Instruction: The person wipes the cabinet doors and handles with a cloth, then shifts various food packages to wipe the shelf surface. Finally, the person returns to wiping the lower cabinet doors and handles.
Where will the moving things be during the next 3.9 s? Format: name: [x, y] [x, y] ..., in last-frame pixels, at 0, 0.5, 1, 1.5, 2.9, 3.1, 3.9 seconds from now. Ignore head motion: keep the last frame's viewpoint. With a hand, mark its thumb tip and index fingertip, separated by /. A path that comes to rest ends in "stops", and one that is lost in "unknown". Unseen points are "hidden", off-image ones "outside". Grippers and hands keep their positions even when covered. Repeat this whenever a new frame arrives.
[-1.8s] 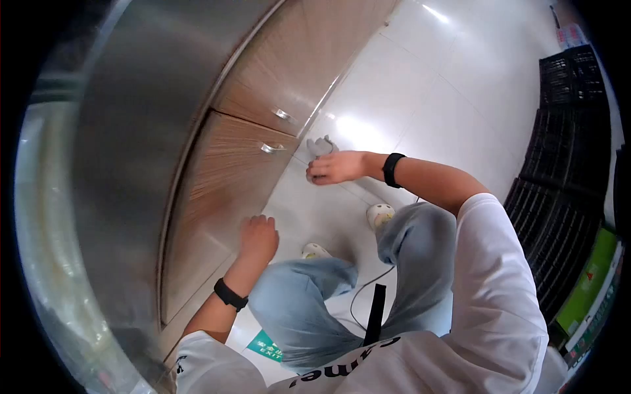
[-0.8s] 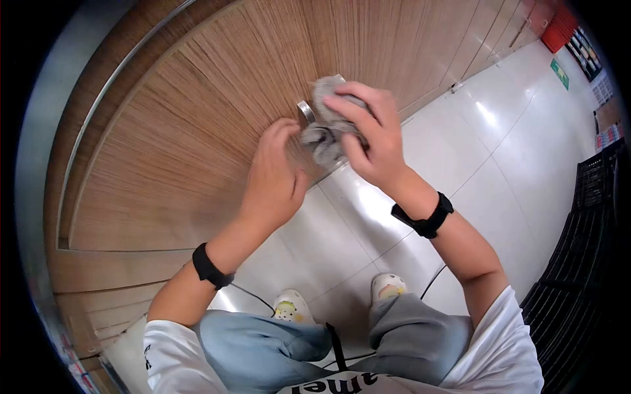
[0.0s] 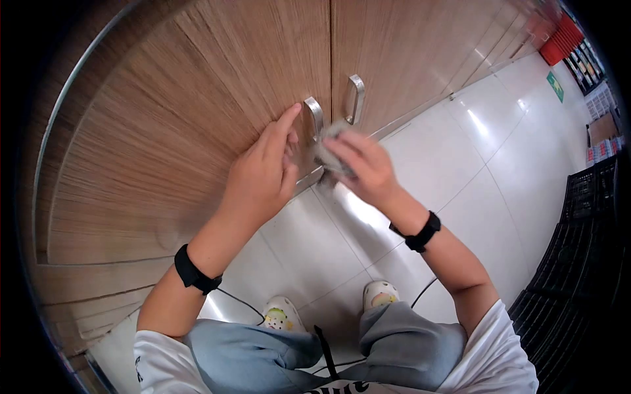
gray cleaning cloth: [332, 155] [326, 144] [310, 128] [348, 156] [330, 140] [337, 147] [338, 148]
left hand: [281, 159]/[293, 105] [284, 153]/[297, 96] [284, 154]/[289, 92] [286, 158]/[294, 95] [288, 147]/[318, 95] [289, 144]/[319, 95] [298, 144]/[321, 90]
right hand: [334, 168]/[323, 142] [328, 154]/[322, 120] [312, 135]/[307, 109] [345, 136]/[349, 120] [326, 120]/[328, 107] [329, 125]/[331, 112] [333, 132]/[333, 118]

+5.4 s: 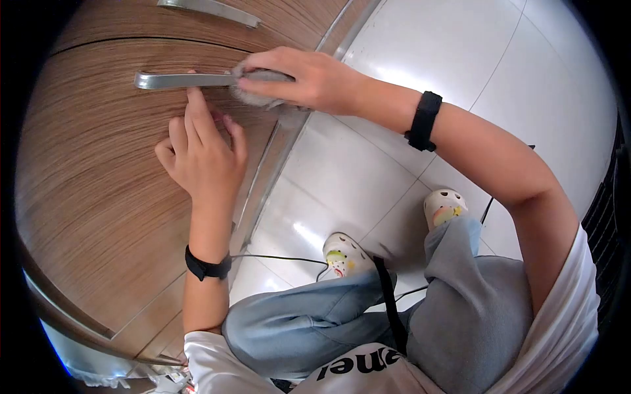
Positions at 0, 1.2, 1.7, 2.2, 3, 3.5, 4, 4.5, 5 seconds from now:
gray cleaning cloth: [260, 89] [265, 84] [272, 92] [275, 93] [265, 92] [247, 86] [269, 85] [268, 89] [259, 79]
left hand: [222, 114]/[193, 75] [249, 129]/[256, 88] [280, 140]/[274, 104] [284, 137]/[273, 106] [288, 143]/[274, 117] [271, 137]/[259, 114] [286, 132]/[274, 104] [283, 139]/[272, 106] [196, 105]/[187, 71]
right hand: [276, 87]/[240, 87] [285, 93]/[250, 76] [295, 106]/[264, 87] [289, 109]/[259, 87] [287, 117]/[246, 92] [267, 120]/[224, 83] [288, 102]/[245, 80] [290, 108]/[247, 88] [280, 89]/[238, 72]

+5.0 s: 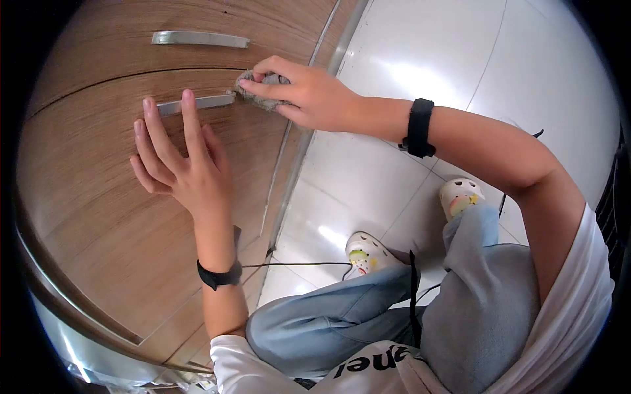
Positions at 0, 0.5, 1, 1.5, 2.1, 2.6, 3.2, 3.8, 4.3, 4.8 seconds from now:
gray cleaning cloth: [261, 90] [237, 99] [253, 84] [251, 87] [252, 89] [272, 84] [174, 101] [172, 111] [192, 119] [60, 161]
right hand: [284, 97]/[240, 85] [242, 103]/[209, 87] [266, 80]/[233, 69] [262, 90]/[239, 80] [253, 99]/[237, 81] [281, 93]/[258, 78] [203, 102]/[152, 102] [185, 103]/[141, 107] [192, 104]/[153, 104] unknown

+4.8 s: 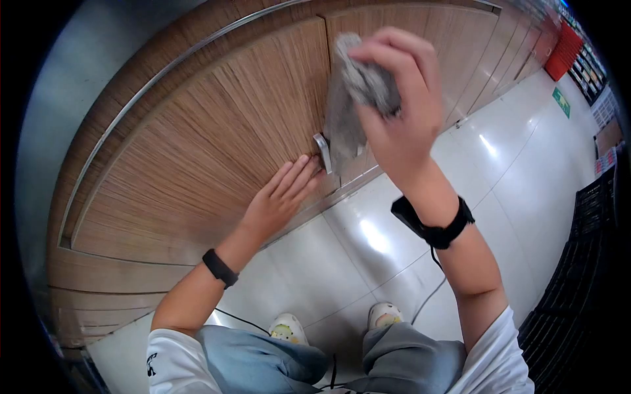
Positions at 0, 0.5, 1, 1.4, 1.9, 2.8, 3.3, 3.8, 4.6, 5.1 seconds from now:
gray cleaning cloth: [357, 94] [315, 128] [348, 70] [337, 103] [321, 116] [284, 83] [305, 81] [348, 88] [243, 164] [253, 160]
left hand: [302, 193]/[320, 166] [302, 191]/[310, 171] [305, 190]/[324, 162] [304, 189]/[322, 164] [307, 160]/[315, 154] [310, 152]/[304, 147] [306, 161]/[310, 141] [335, 155]/[348, 134] [269, 221]/[272, 198] [270, 219]/[268, 195]
right hand: [363, 88]/[361, 53] [323, 144]/[299, 127] [353, 46]/[350, 13] [337, 122]/[324, 102] [325, 131]/[316, 112] [282, 130]/[273, 100] [301, 116]/[289, 93] [341, 111]/[332, 83] [253, 188]/[230, 175] [237, 191]/[215, 170]

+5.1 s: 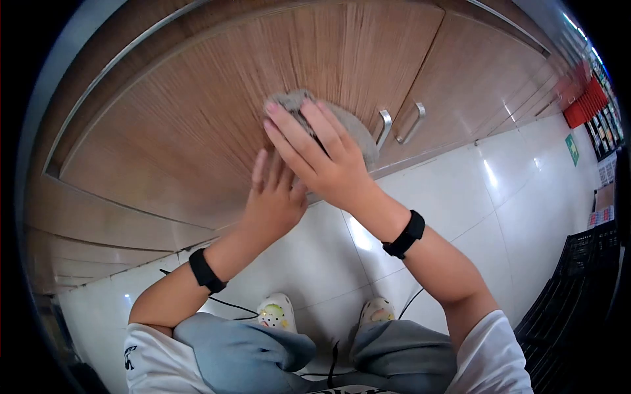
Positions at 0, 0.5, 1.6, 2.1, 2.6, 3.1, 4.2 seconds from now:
gray cleaning cloth: [317, 120] [309, 126] [310, 68] [437, 52] [426, 97] [452, 136] [375, 162]
left hand: [299, 190]/[308, 163] [308, 192]/[311, 174] [313, 170]/[317, 127] [392, 150]/[413, 112] [395, 175]/[418, 141] [365, 140]/[403, 121] unknown
right hand: [288, 149]/[275, 120] [303, 159]/[278, 129] [293, 112]/[267, 70] [423, 84]/[438, 42] [425, 117]/[438, 86] [457, 134]/[472, 110] [377, 182]/[367, 171]

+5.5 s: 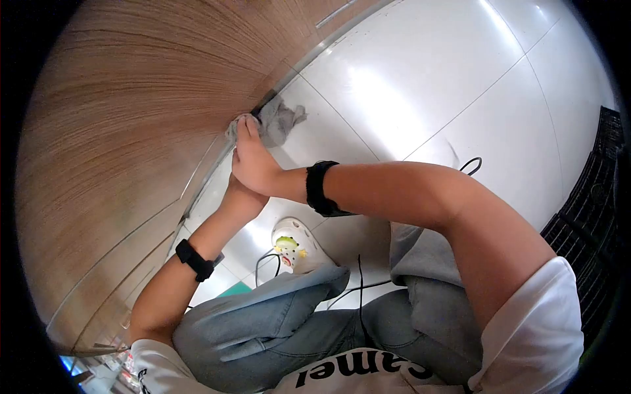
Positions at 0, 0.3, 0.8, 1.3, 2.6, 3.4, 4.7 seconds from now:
gray cleaning cloth: [269, 121] [264, 96] [280, 93] [247, 153] [250, 147] [249, 147] [294, 132]
left hand: [268, 179]/[260, 151] [292, 144]/[286, 109] [289, 137]/[280, 100] [248, 203]/[239, 173] [252, 189]/[243, 157] [259, 188]/[245, 158] [288, 168]/[279, 140]
right hand: [239, 152]/[244, 114] [266, 111]/[270, 78] [260, 96]/[276, 65] [211, 173]/[223, 139] [222, 156]/[231, 130] [214, 175]/[214, 162] [308, 119]/[310, 104]

